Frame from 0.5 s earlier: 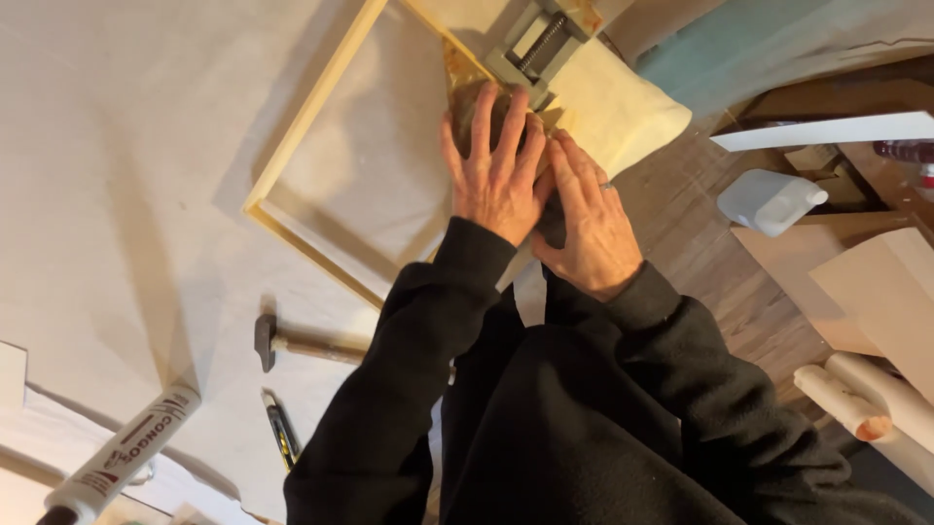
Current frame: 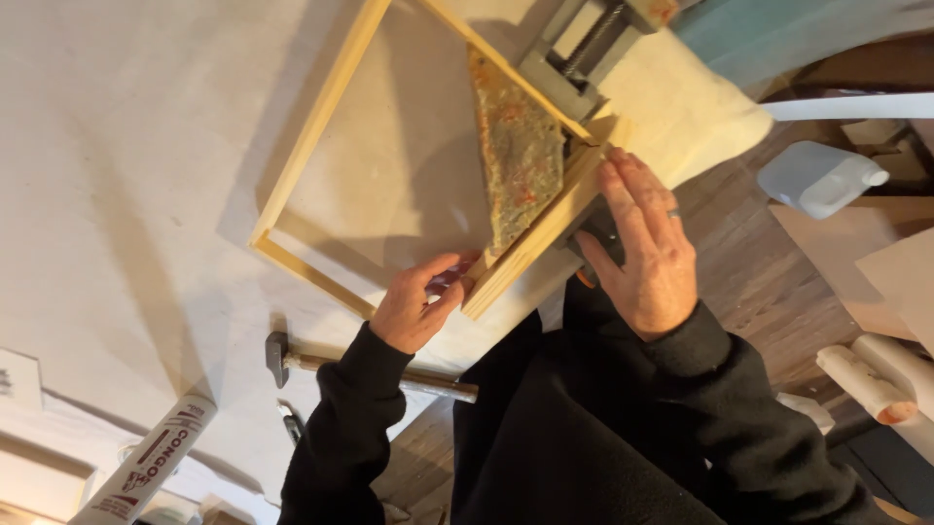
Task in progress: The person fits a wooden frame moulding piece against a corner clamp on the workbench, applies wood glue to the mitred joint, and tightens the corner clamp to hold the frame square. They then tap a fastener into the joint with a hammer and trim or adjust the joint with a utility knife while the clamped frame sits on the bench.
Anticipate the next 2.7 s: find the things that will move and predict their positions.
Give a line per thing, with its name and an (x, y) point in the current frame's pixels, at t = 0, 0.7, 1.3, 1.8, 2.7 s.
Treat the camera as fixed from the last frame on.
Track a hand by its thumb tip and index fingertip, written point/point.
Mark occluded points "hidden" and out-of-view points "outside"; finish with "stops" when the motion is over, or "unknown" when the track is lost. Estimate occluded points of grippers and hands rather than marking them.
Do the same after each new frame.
short mitred wooden moulding piece: (537, 233) (536, 240) (534, 244) (527, 250) (526, 249)
right hand: (571, 231)/(598, 165) (587, 208)/(585, 180) (593, 206)/(587, 183) (601, 193)/(606, 177) (624, 137)/(630, 125)

